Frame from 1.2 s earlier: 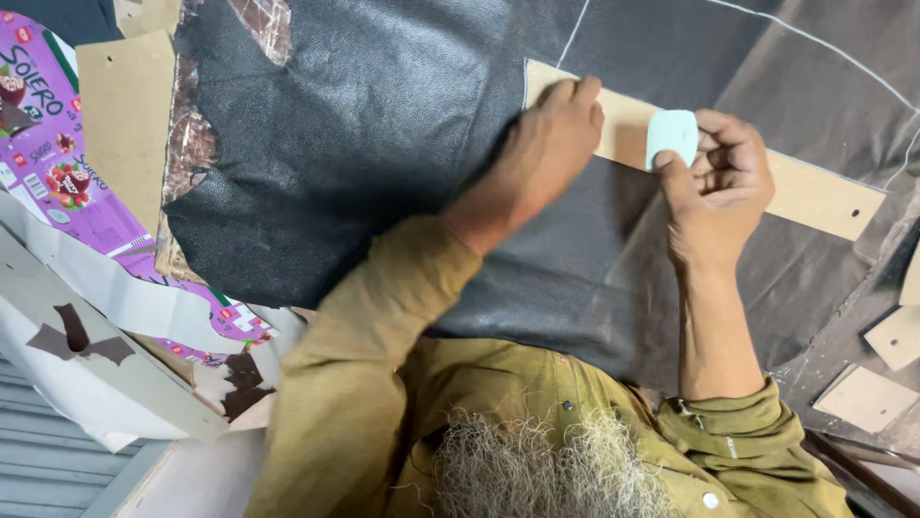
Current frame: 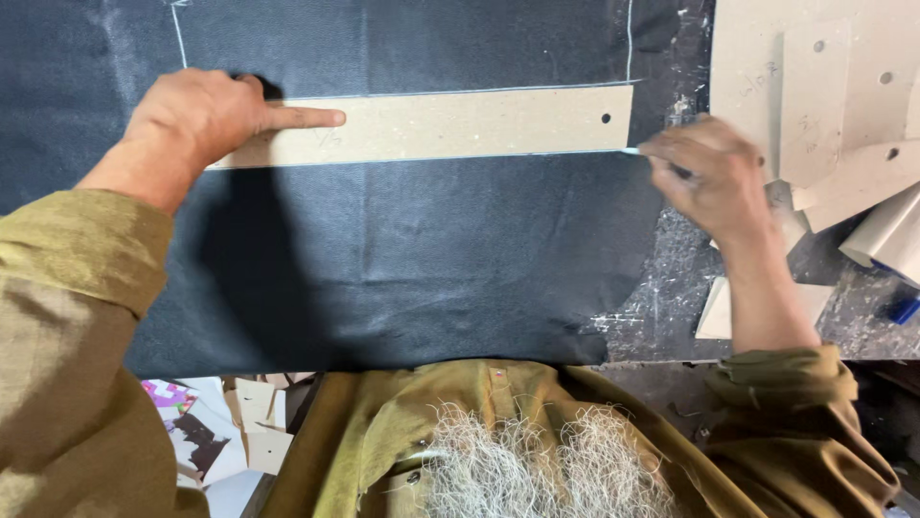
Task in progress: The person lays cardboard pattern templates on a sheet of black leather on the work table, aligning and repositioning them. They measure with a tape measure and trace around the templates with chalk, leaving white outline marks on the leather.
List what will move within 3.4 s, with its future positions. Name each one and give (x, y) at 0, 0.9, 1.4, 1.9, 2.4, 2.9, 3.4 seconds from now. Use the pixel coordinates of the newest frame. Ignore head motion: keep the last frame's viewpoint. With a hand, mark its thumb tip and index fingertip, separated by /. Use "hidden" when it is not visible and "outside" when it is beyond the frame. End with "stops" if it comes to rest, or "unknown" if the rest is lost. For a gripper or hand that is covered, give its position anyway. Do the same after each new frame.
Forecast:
long cardboard strip template: (417, 127) (420, 124) (447, 119) (452, 119) (435, 122) (440, 127) (429, 129)
pale blue tailor's chalk: (637, 151) (645, 168) (676, 162) (678, 161) (704, 154) (665, 95) (632, 81)
left hand: (215, 124)/(338, 110) (208, 179)/(179, 159) (223, 178)/(209, 160) (227, 178)/(210, 159) (590, 183)/(608, 124) (619, 188)/(631, 134) (618, 193)/(633, 134)
right hand: (652, 153)/(647, 152) (621, 160)/(627, 138) (658, 162)/(655, 141) (658, 160)/(659, 140) (706, 163)/(715, 140) (654, 111)/(673, 84) (653, 97)/(643, 72)

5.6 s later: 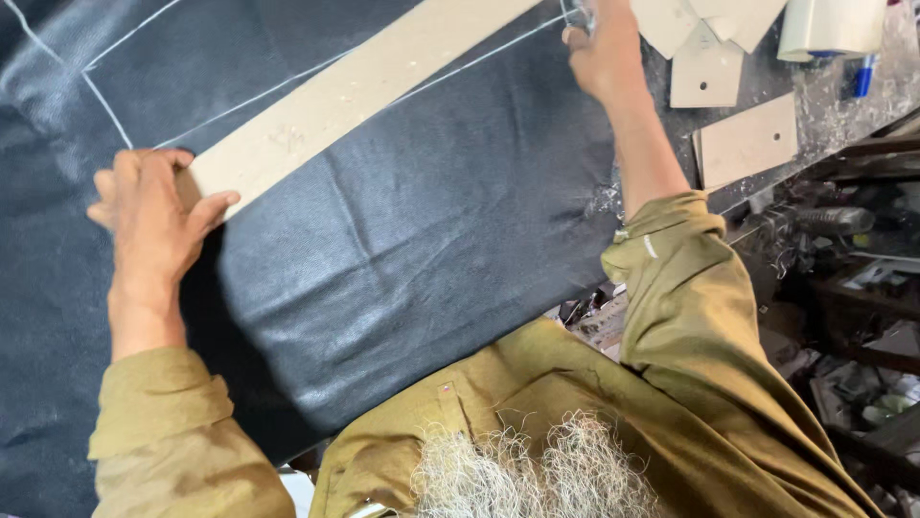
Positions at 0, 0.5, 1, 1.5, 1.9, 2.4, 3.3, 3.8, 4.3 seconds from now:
long cardboard strip template: (367, 79) (283, 101) (399, 155) (397, 155) (406, 153) (390, 156) (368, 156) (378, 145) (378, 144)
pale blue tailor's chalk: (585, 17) (587, 43) (588, 66) (589, 87) (592, 100) (596, 115) (577, 120) (580, 113) (589, 100)
left hand: (228, 203)/(185, 172) (198, 287)/(196, 269) (261, 217)/(225, 204) (235, 256)/(168, 230) (192, 255)/(176, 254) (214, 259)/(184, 249) (214, 262)/(196, 253) (208, 255)/(180, 249) (249, 238)/(211, 223)
right hand: (566, 25)/outside (567, 76)/(570, 32) (553, 96)/(569, 66) (563, 99)/(567, 70) (572, 64)/(564, 59) (561, 125)/(564, 95) (549, 108)/(561, 87) (556, 105)/(556, 82) (556, 106)/(574, 74)

